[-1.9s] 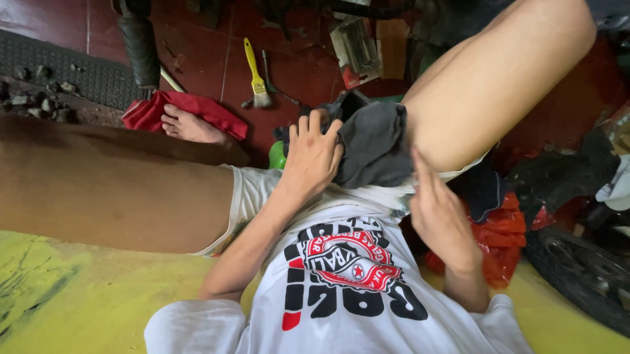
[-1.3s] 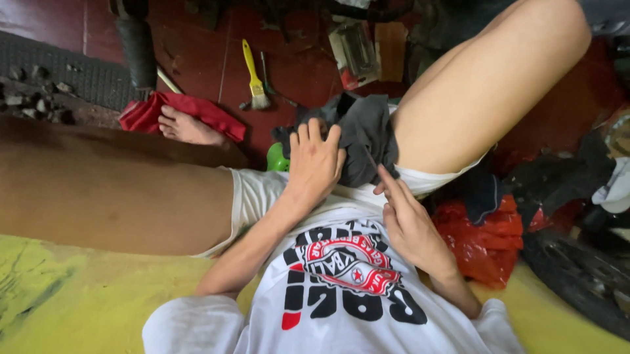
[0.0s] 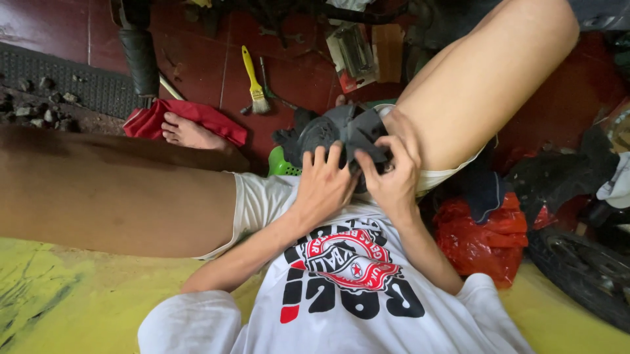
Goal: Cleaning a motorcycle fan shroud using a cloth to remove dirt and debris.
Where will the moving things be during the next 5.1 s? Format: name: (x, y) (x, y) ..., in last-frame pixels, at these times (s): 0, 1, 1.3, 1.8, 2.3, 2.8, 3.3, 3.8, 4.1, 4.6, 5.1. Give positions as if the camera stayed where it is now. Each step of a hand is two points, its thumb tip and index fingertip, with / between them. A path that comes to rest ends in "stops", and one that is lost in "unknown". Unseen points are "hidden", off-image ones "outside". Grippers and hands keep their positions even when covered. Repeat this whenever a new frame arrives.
black plastic fan shroud: (340, 138) (295, 118) (318, 119) (343, 140) (356, 145) (356, 154) (356, 157) (348, 147) (356, 142) (369, 157) (365, 151)
dark gray cloth: (370, 143) (372, 183) (342, 183) (326, 207) (347, 226) (350, 206) (338, 211) (346, 224) (345, 223) (337, 217) (350, 213)
left hand: (359, 170)/(352, 153) (289, 147)/(254, 99) (313, 183)/(284, 117) (312, 234)/(301, 164) (329, 227)/(338, 188) (342, 222)/(347, 152) (335, 214)/(330, 145) (282, 156)/(290, 121) (278, 183)/(298, 123) (300, 226)/(318, 144) (338, 238)/(348, 163)
right hand: (356, 154)/(371, 143) (385, 175)/(381, 165) (345, 183)/(352, 164) (335, 204)/(334, 183) (349, 204)/(338, 189) (362, 217)/(360, 193) (349, 214)/(341, 199) (360, 220)/(352, 206) (358, 220)/(350, 205) (351, 214)/(337, 190) (369, 219)/(360, 194)

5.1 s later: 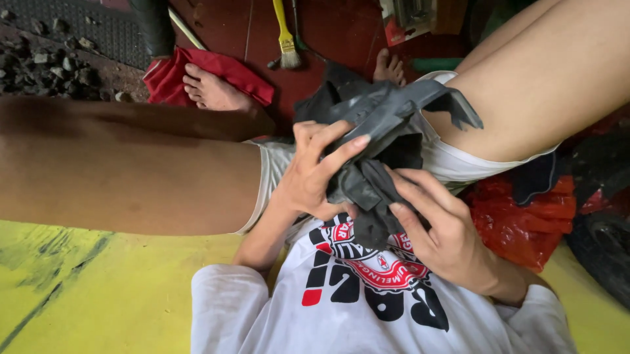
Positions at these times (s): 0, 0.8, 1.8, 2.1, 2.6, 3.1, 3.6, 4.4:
dark gray cloth: (372, 197) (385, 170) (390, 162) (398, 156) (381, 187) (377, 187) (379, 178) (376, 189)
left hand: (359, 224)/(368, 139) (369, 203)/(366, 123) (371, 191)/(361, 113) (359, 188)/(352, 109) (308, 173)/(332, 94) (347, 191)/(349, 113) (355, 192)/(349, 113) (355, 197)/(348, 117)
right hand: (394, 202)/(383, 175) (404, 183)/(391, 146) (404, 173)/(380, 138) (408, 167)/(392, 126) (401, 191)/(383, 152) (390, 189)/(368, 150) (392, 185)/(373, 144) (393, 191)/(372, 152)

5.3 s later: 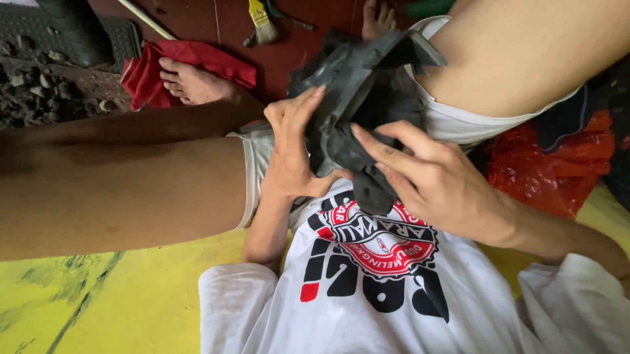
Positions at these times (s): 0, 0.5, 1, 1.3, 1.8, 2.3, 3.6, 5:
black plastic fan shroud: (364, 88) (356, 88) (244, 129) (190, 235) (169, 141) (74, 21) (158, 50) (94, 95)
dark gray cloth: (366, 162) (393, 118) (419, 160) (410, 116) (291, 57) (247, 32) (267, 86) (266, 56)
wooden-handled metal tool: hidden hidden hidden hidden hidden (335, 115) (325, 134) (339, 129)
left hand: (359, 176)/(321, 94) (360, 171)/(316, 94) (204, 188)/(177, 83) (142, 170)/(189, 143) outside (21, 85)/(1, 47) (125, 105)/outside (37, 164)/(33, 148)
right hand: (391, 166)/(356, 129) (393, 154)/(361, 114) (479, 192)/(473, 137) (479, 116)/(453, 38) (246, 116)/(257, 56) (223, 44)/outside (239, 17)/(225, 7) (257, 17)/(265, 14)

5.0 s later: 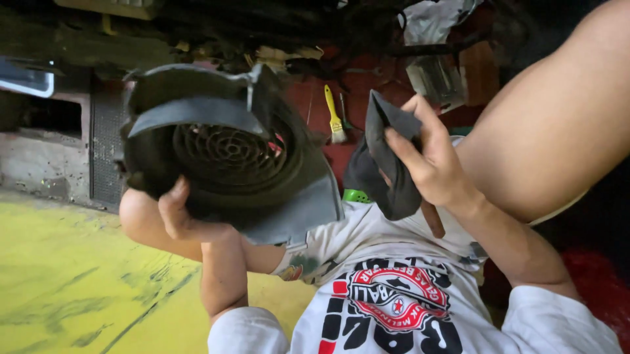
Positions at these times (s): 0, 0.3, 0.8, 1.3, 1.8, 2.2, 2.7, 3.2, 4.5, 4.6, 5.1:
black plastic fan shroud: (231, 152) (243, 163) (262, 168) (269, 162) (283, 174) (286, 171) (282, 155) (280, 158) (278, 156) (284, 159) (284, 157)
dark gray cloth: (384, 157) (384, 166) (380, 170) (414, 116) (419, 119) (413, 127) (414, 115) (410, 124) (416, 124) (421, 120) (425, 122)
wooden-handled metal tool: (431, 218) (431, 219) (466, 207) (512, 192) (577, 171) (564, 181) (557, 191) (565, 183) (558, 180) (560, 190) (574, 181)
left hand: (178, 194)/(182, 182) (194, 184)/(189, 170) (212, 185)/(211, 165) (202, 164)/(214, 135) (238, 185)/(230, 167) (230, 171)/(248, 129) (235, 169)/(230, 144) (241, 176)/(232, 163) (230, 176)/(225, 164) (232, 174)/(229, 153) (239, 172)/(233, 162)
right hand: (387, 134)/(389, 132) (391, 140)/(391, 140) (379, 159)/(384, 143) (416, 145)/(394, 135) (426, 142)/(411, 141) (422, 153)/(401, 143) (411, 153)/(387, 143) (417, 145)/(390, 134) (419, 149)/(392, 142) (422, 159)/(390, 150) (430, 149)/(406, 144)

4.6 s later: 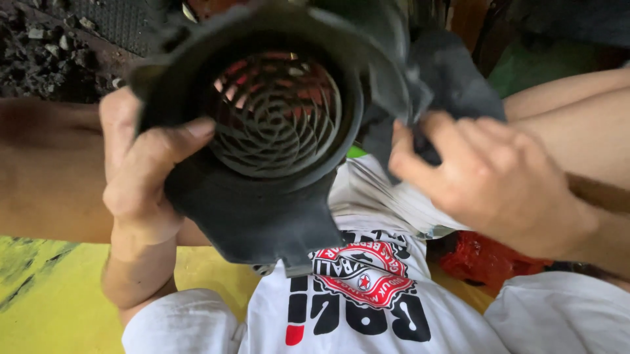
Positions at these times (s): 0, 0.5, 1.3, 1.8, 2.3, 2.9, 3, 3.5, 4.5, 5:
black plastic fan shroud: (276, 126) (276, 123) (276, 129) (283, 122) (268, 147) (260, 149) (260, 146) (251, 141) (273, 137) (285, 133)
dark gray cloth: (443, 93) (446, 97) (440, 96) (454, 83) (423, 102) (410, 132) (409, 144) (405, 182) (395, 184) (408, 182)
wooden-handled metal tool: (596, 192) (612, 182) (598, 184) (617, 172) (548, 192) hidden hidden hidden hidden hidden
left hand: (209, 139)/(207, 112) (220, 138)/(211, 125) (211, 135)/(204, 112) (222, 133)/(224, 122) (201, 176)/(221, 71) (193, 181)/(218, 65) (188, 172)/(195, 79) (176, 163)/(175, 94) (190, 178)/(196, 123) (216, 162)/(212, 156)
right hand: (435, 140)/(401, 126) (447, 129)/(420, 121) (434, 131)/(405, 124) (446, 118)/(424, 116) (405, 151)/(385, 145) (417, 163)/(390, 135) (420, 169)/(393, 140) (404, 171)/(395, 153) (410, 201)/(390, 174) (429, 194)/(408, 166)

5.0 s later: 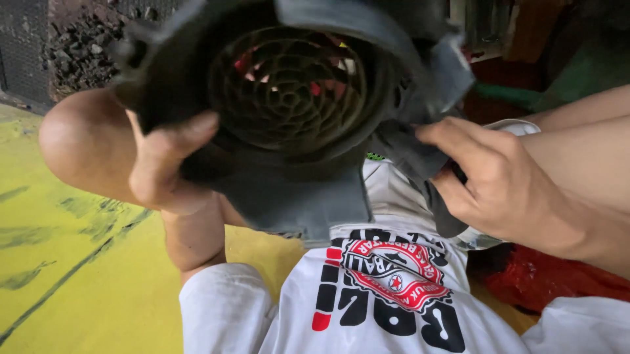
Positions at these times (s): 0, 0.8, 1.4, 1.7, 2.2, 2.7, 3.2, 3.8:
black plastic fan shroud: (287, 103) (293, 140) (289, 133) (302, 120) (307, 118) (306, 123) (302, 122) (379, 124)
dark gray cloth: (418, 157) (457, 117) (416, 98) (400, 103) (406, 84) (403, 100) (412, 109) (478, 47)
left hand: (220, 132)/(216, 125) (254, 166)/(275, 79) (267, 155)/(275, 70) (290, 162)/(282, 84) (293, 173)/(293, 86) (293, 166)/(294, 82) (278, 159)/(269, 81) (278, 195)/(294, 97)
right hand: (441, 170)/(419, 140) (470, 124)/(476, 94) (441, 108)/(416, 69) (431, 94)/(408, 56) (438, 87)/(421, 54) (429, 101)/(411, 67) (433, 102)/(423, 65) (433, 88)/(432, 41)

